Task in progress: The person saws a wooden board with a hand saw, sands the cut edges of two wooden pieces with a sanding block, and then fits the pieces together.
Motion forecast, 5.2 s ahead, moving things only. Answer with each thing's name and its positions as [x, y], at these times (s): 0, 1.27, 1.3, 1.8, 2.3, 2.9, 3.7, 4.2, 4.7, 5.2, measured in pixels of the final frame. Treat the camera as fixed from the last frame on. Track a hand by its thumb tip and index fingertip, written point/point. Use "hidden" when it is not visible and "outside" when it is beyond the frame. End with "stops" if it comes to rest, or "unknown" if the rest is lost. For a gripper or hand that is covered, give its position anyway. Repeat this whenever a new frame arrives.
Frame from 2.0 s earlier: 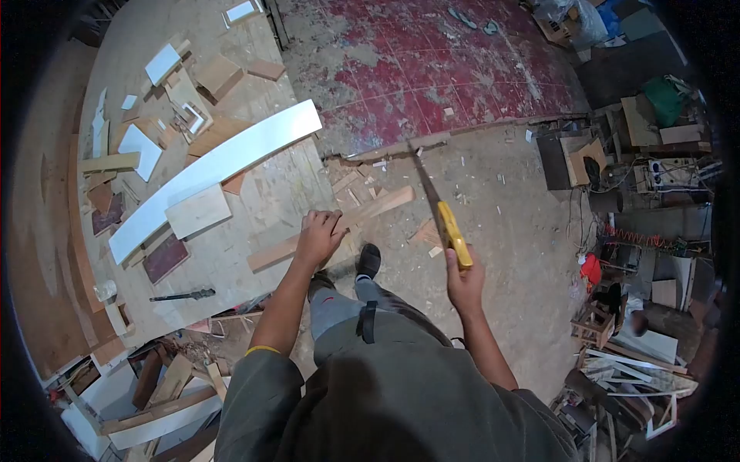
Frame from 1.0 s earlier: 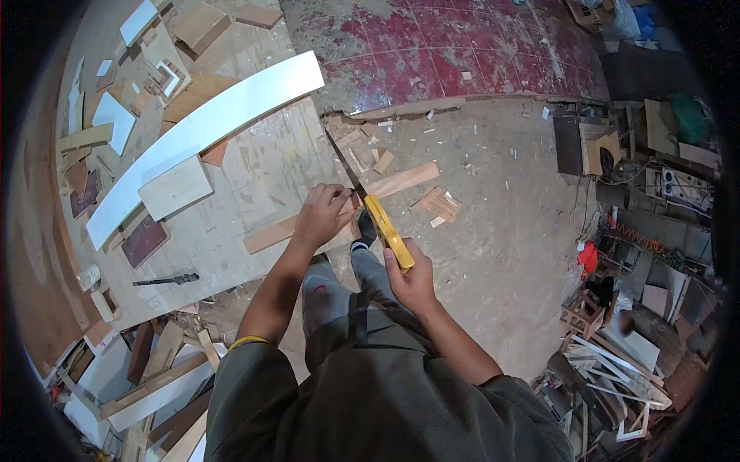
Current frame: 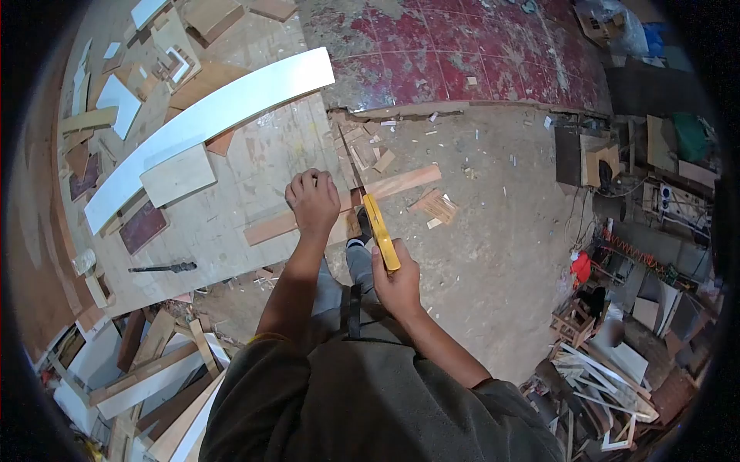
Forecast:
hand saw with yellow handle: [365, 195] [362, 196] [361, 195] [359, 188] [363, 196] [368, 218] [389, 217] [401, 218] [409, 237] [428, 260]
long narrow reddish wooden board: [345, 202] [339, 202] [338, 202] [341, 199] [342, 201] [344, 202] [345, 201] [348, 201] [348, 205] [330, 215]
left hand: [328, 180]/[325, 175] [329, 173]/[315, 160] [329, 173]/[315, 160] [323, 171]/[316, 156] [321, 180]/[316, 160] [319, 182]/[321, 176] [321, 180]/[317, 172] [331, 179]/[328, 171] [358, 204]/[357, 194] [312, 204]/[309, 186]
right hand: [375, 249]/[382, 256] [372, 246]/[376, 254] [373, 246]/[377, 253] [369, 229]/[369, 244] [377, 239]/[374, 252] [384, 262]/[381, 277] [411, 265]/[400, 281] [421, 266]/[406, 278] [427, 285]/[416, 296] [451, 313]/[439, 324]

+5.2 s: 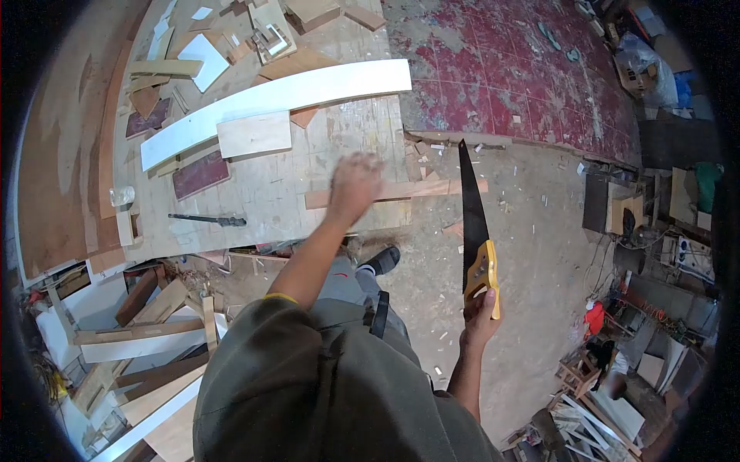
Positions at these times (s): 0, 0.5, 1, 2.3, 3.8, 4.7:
hand saw with yellow handle: [478, 238] [494, 250] [495, 264] [479, 277] [439, 208] [431, 207]
long narrow reddish wooden board: [397, 191] [397, 191] [363, 187] [355, 179] [331, 184] [330, 185]
pale rectangular wooden board: [254, 134] [254, 134] [254, 134] [368, 145] stops
left hand: [382, 181]/[382, 164] [292, 155]/[280, 115] [315, 199]/[315, 177] [363, 167]/[363, 127] [337, 193]/[323, 158] [336, 192]/[326, 157]
right hand: [493, 288]/[480, 300] [500, 298]/[486, 309] [495, 317]/[476, 328] [476, 326]/[458, 336] [440, 244]/[432, 252] [435, 243]/[429, 253]

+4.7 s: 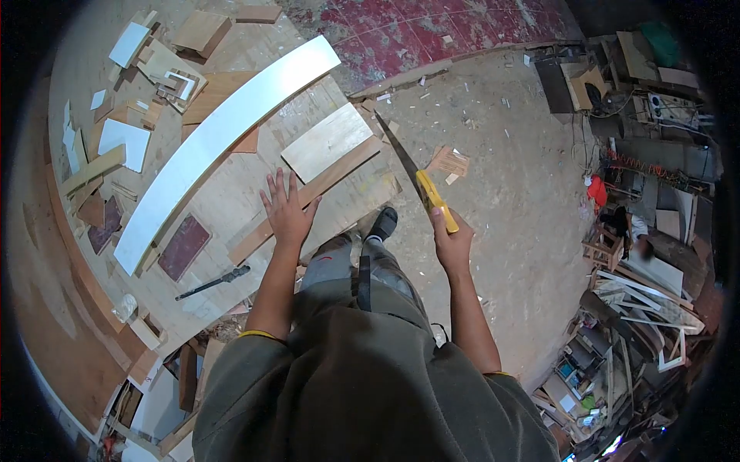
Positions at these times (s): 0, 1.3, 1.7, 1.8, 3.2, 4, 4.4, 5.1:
hand saw with yellow handle: [417, 174] [401, 172] [399, 171] [399, 171] [439, 197] [441, 200] [443, 200] [455, 199]
long narrow reddish wooden board: [309, 194] [306, 195] [306, 196] [306, 196] [309, 194] [309, 194] [309, 194] [324, 187]
pale rectangular wooden board: [327, 142] [327, 142] [327, 142] [327, 142] [319, 133] [268, 107] [238, 112] [238, 112]
left hand: [318, 197]/[291, 171] [314, 201]/[299, 187] [314, 200]/[300, 187] [313, 200]/[300, 187] [308, 157]/[293, 121] [264, 146]/[235, 114] [299, 197]/[290, 168] [333, 196]/[323, 177]
right hand: [437, 209]/[435, 218] [421, 209]/[426, 223] [419, 210]/[425, 223] [419, 210]/[425, 223] [458, 232]/[453, 240] [462, 234]/[455, 238] [465, 236]/[458, 240] [478, 233]/[470, 239]

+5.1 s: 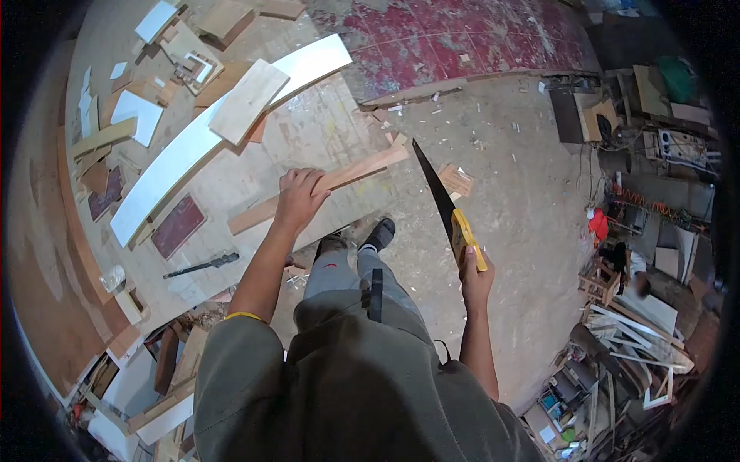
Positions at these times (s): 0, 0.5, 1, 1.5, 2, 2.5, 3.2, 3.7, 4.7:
hand saw with yellow handle: [450, 210] [454, 166] [409, 147] [407, 141] [402, 140] [401, 136] [398, 135] [395, 130] [402, 147]
long narrow reddish wooden board: [321, 184] [369, 162] [378, 157] [382, 153] [382, 153] [381, 153] [373, 155] stops
left hand: [329, 193]/[322, 174] [372, 168]/[368, 148] [385, 161]/[379, 144] [388, 160]/[380, 143] [385, 159]/[380, 144] [383, 160]/[378, 145] [352, 127]/[339, 118] [346, 129]/[338, 118] [344, 135]/[339, 119]
right hand: [470, 246]/[461, 252] [475, 207]/[464, 215] [430, 181]/[430, 194] [428, 177]/[426, 186] [423, 176]/[421, 184] [418, 170]/[417, 180] [414, 167]/[414, 182] [413, 159]/[412, 177] [417, 184]/[418, 201]

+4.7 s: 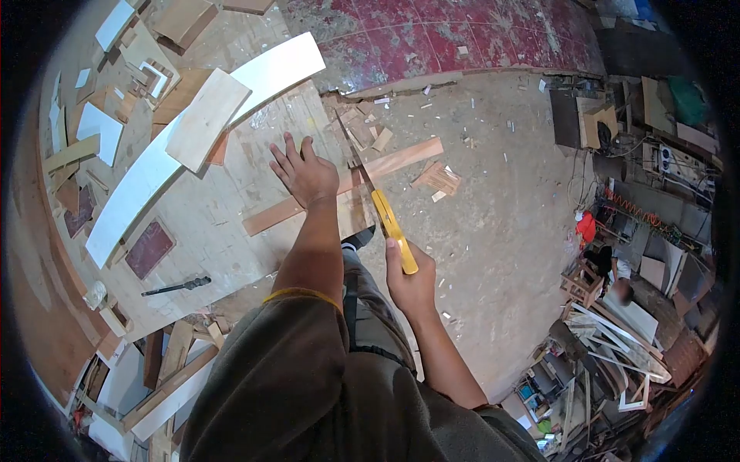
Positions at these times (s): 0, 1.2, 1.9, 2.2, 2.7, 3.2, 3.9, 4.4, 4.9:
hand saw with yellow handle: [375, 192] [401, 270] [387, 187] [376, 178] [374, 178] [371, 169] [383, 211] [432, 215] [367, 156]
right hand: [389, 241]/[390, 255] [418, 328]/[418, 343] [411, 237]/[405, 250] [401, 223]/[398, 240] [397, 222]/[397, 239] [394, 206]/[393, 223] [404, 264]/[406, 281] [452, 287]/[449, 303] [390, 193]/[388, 213]

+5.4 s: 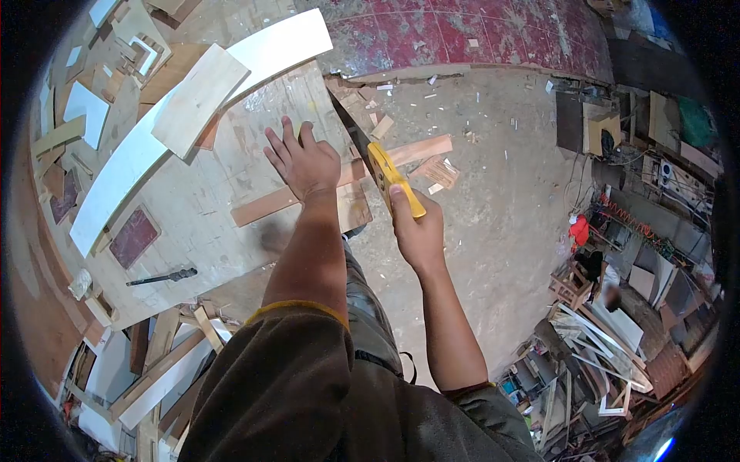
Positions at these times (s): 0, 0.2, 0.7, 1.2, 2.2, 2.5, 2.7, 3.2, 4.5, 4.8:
hand saw with yellow handle: [369, 147] [367, 146] [367, 149] [371, 150] [367, 146] [361, 145] [362, 142] [365, 166] [401, 200] [400, 200]
right hand: [394, 188]/[391, 210] [392, 187]/[388, 208] [394, 188]/[390, 210] [400, 192]/[393, 211] [389, 188]/[391, 203] [374, 190]/[380, 208] [385, 170]/[386, 195] [384, 214]/[387, 234] [428, 243]/[424, 260] [424, 247]/[424, 261]

